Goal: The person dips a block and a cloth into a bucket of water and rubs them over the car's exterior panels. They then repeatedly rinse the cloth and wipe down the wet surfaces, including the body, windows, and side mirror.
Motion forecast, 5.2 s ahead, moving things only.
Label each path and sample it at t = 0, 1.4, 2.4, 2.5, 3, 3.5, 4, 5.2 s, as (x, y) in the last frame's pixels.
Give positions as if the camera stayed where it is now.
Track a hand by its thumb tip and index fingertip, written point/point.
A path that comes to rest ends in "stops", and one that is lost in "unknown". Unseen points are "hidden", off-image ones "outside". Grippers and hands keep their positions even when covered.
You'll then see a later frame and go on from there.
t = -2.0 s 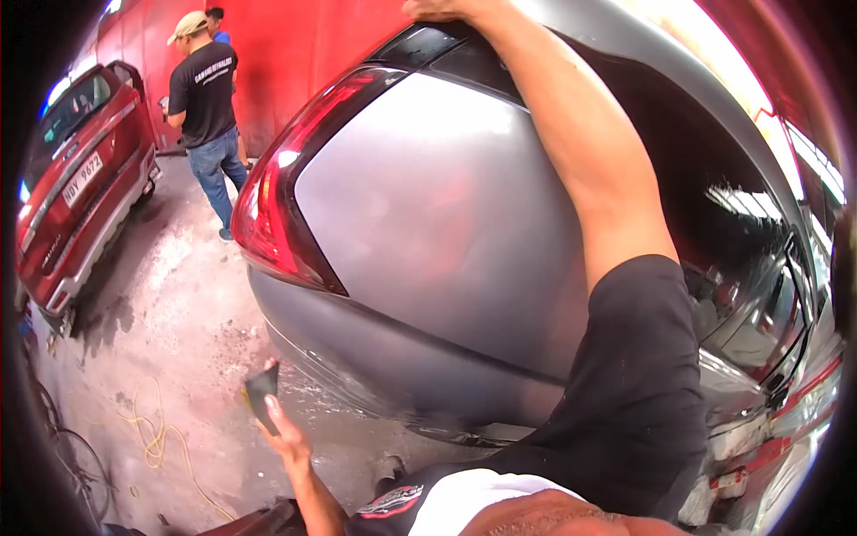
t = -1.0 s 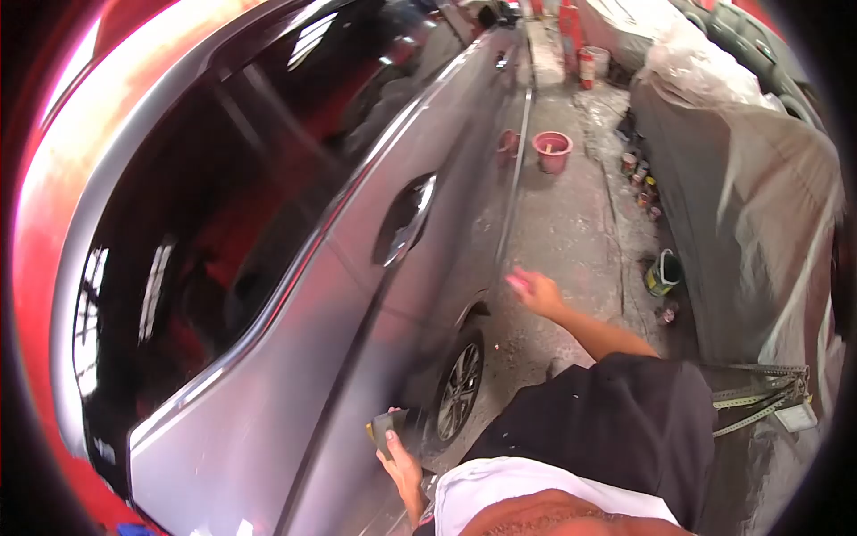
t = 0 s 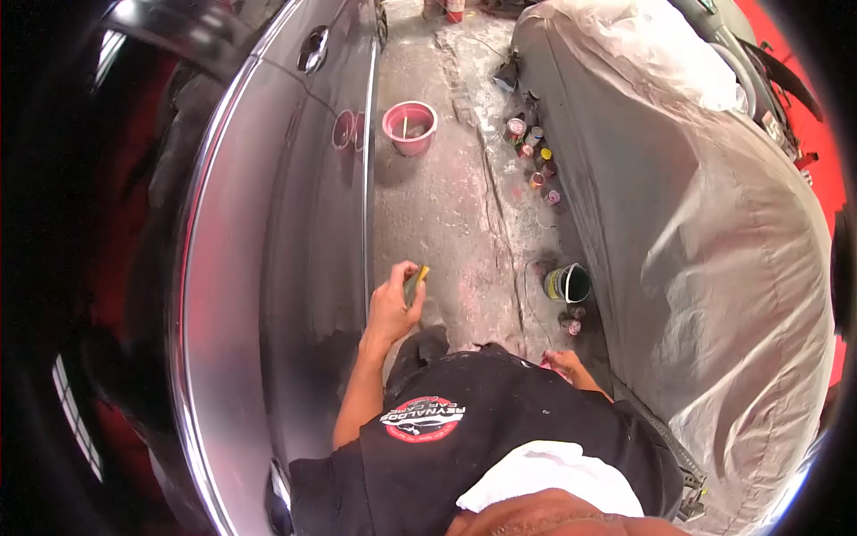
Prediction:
pink cloth: (549, 360) (443, 17) (403, 124) (413, 131) (413, 132) (413, 133) (402, 80) outside
sanding block wrapped in dark sandpaper: (416, 283) (431, 13) (447, 99) (443, 105) (434, 97) (440, 96) (484, 51) outside
left hand: (421, 276)/(413, 259) (427, 10)/(429, 14) (406, 122)/(405, 124) (410, 128)/(411, 134) (429, 166)/(423, 168) (412, 129)/(413, 134) (391, 78)/(399, 76) outside
right hand: (546, 345)/(544, 355) (433, 8)/(432, 20) (447, 94)/(447, 102) (445, 99)/(448, 107) (442, 94)/(437, 96) (441, 93)/(443, 97) (485, 52)/(483, 52) outside

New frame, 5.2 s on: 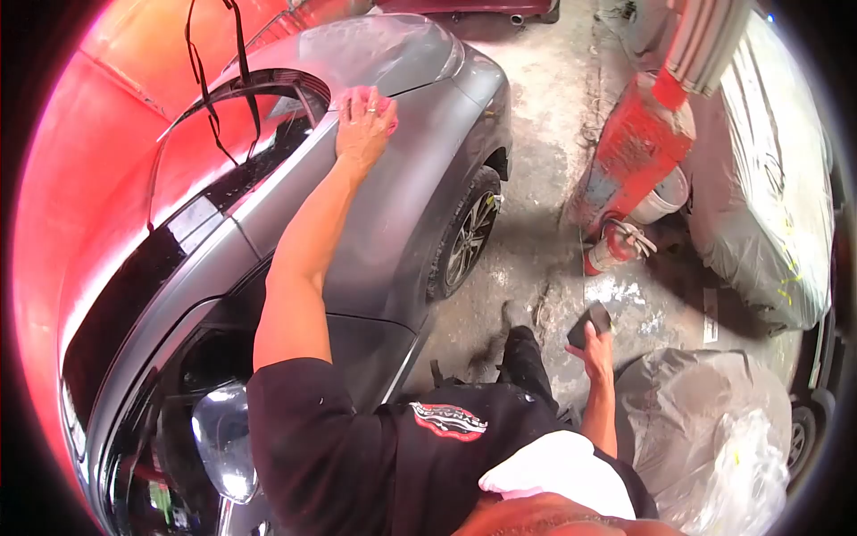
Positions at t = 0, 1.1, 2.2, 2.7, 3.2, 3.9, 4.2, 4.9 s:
pink cloth: (372, 107) (354, 78) (360, 74) stops
sanding block wrapped in dark sandpaper: (589, 324) (406, 131) (392, 120) (455, 101) (434, 131) (425, 203) (462, 137) (453, 99)
left hand: (388, 119)/(392, 94) (362, 80)/(359, 67) (371, 75)/(368, 61) stops
right hand: (588, 320)/(588, 310) (375, 146)/(381, 117) (369, 140)/(370, 113) (432, 95)/(443, 84) (415, 121)/(429, 106) (425, 186)/(428, 169) (440, 136)/(449, 119) (434, 85)/(446, 77)

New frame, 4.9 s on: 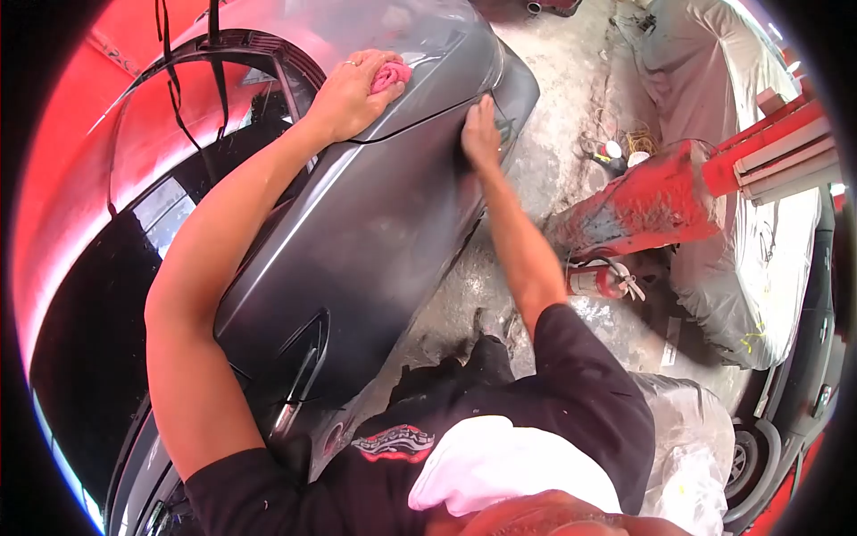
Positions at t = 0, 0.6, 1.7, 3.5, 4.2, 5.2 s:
pink cloth: (388, 76) (389, 77) (273, 168) (397, 97) stops
sanding block wrapped in dark sandpaper: (493, 126) (495, 151) (260, 281) (445, 183) (514, 151) (440, 236)
left hand: (399, 83)/(396, 56) (398, 84)/(398, 56) (278, 198)/(254, 166) (408, 127)/(401, 67) (416, 133)/(406, 71) (410, 108)/(410, 69)
right hand: (474, 104)/(487, 92) (473, 138)/(482, 116) (249, 318)/(223, 289) (407, 181)/(426, 149) (483, 141)/(494, 121) (405, 250)/(410, 215)

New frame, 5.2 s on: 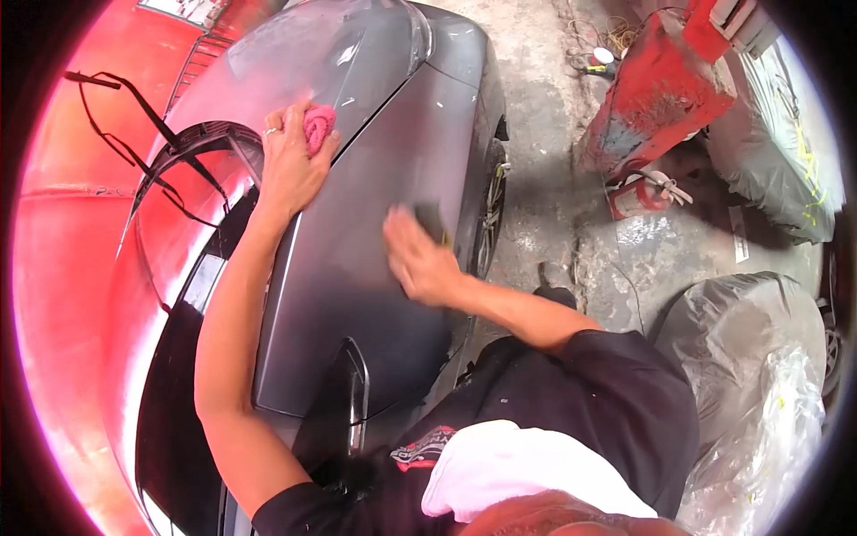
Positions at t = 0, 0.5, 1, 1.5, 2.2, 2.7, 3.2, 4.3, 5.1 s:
pink cloth: (317, 127) (315, 130) (295, 139) (297, 130) (299, 123) (301, 122) (302, 118) (289, 71) (263, 60)
sanding block wrapped in dark sandpaper: (427, 226) (481, 51) (456, 5) (457, 32) (447, 7) (482, 43) (475, 84) (439, 1) (458, 6)
left hand: (332, 131)/(312, 99) (330, 133)/(314, 95) (324, 133)/(294, 108) (322, 121)/(290, 99) (322, 117)/(291, 94) (320, 114)/(288, 95) (322, 112)/(288, 93) (308, 55)/(275, 57) (357, 23)/(323, 25)
right hand: (399, 254)/(389, 220) (455, 57)/(453, 42) (435, 10)/(434, 5) (437, 45)/(433, 34) (423, 12)/(421, 6) (454, 52)/(456, 35) (454, 101)/(444, 81) (422, 6)/(415, 2) (447, 17)/(434, 11)

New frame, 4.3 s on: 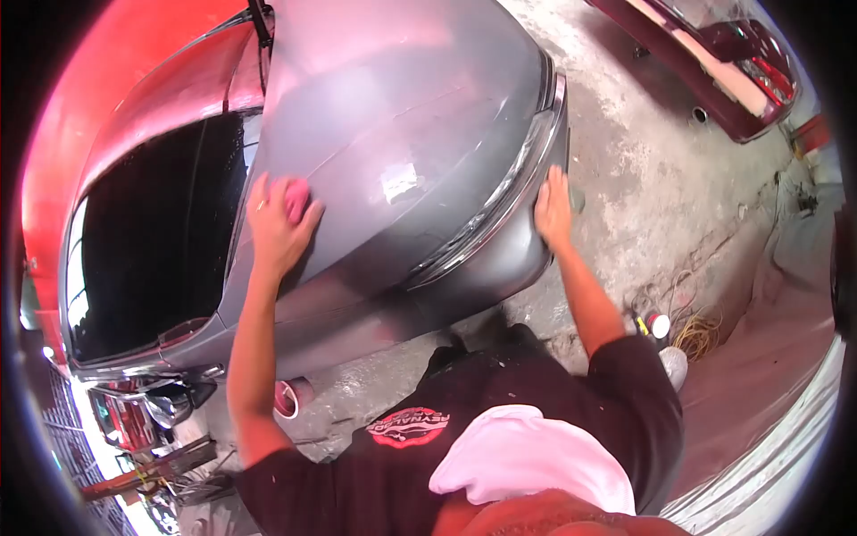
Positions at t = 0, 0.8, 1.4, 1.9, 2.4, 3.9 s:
pink cloth: (295, 200) (329, 106) (329, 106) (329, 106) (329, 106) hidden
sanding block wrapped in dark sandpaper: (565, 196) (548, 241) (558, 223) (538, 234) (568, 169) (374, 341)
left hand: (317, 203)/(291, 176) (377, 221)/(357, 180) (351, 263)/(316, 236) (352, 264)/(317, 237) (351, 264)/(315, 237) (323, 354)/(309, 336)
right hand: (545, 183)/(553, 164) (522, 241)/(528, 217) (530, 224)/(536, 202) (517, 235)/(523, 211) (547, 159)/(555, 143) (385, 345)/(375, 334)

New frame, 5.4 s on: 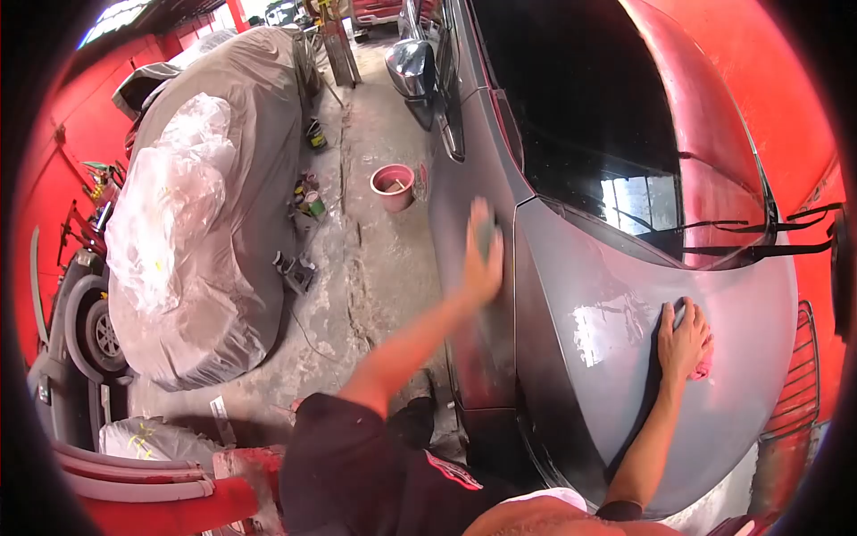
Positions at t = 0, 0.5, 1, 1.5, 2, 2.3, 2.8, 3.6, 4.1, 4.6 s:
sanding block wrapped in dark sandpaper: (485, 233) (493, 206) (486, 134) (472, 180) (467, 242) (453, 203) (445, 205) (483, 161) (474, 97) (472, 162)
left hand: (496, 233)/(482, 203) (504, 208)/(490, 177) (499, 140)/(480, 123) (487, 178)/(476, 162) (476, 241)/(458, 225) (462, 195)/(448, 191) (455, 205)/(439, 197) (497, 160)/(475, 138) (487, 90)/(461, 85) (486, 163)/(470, 151)

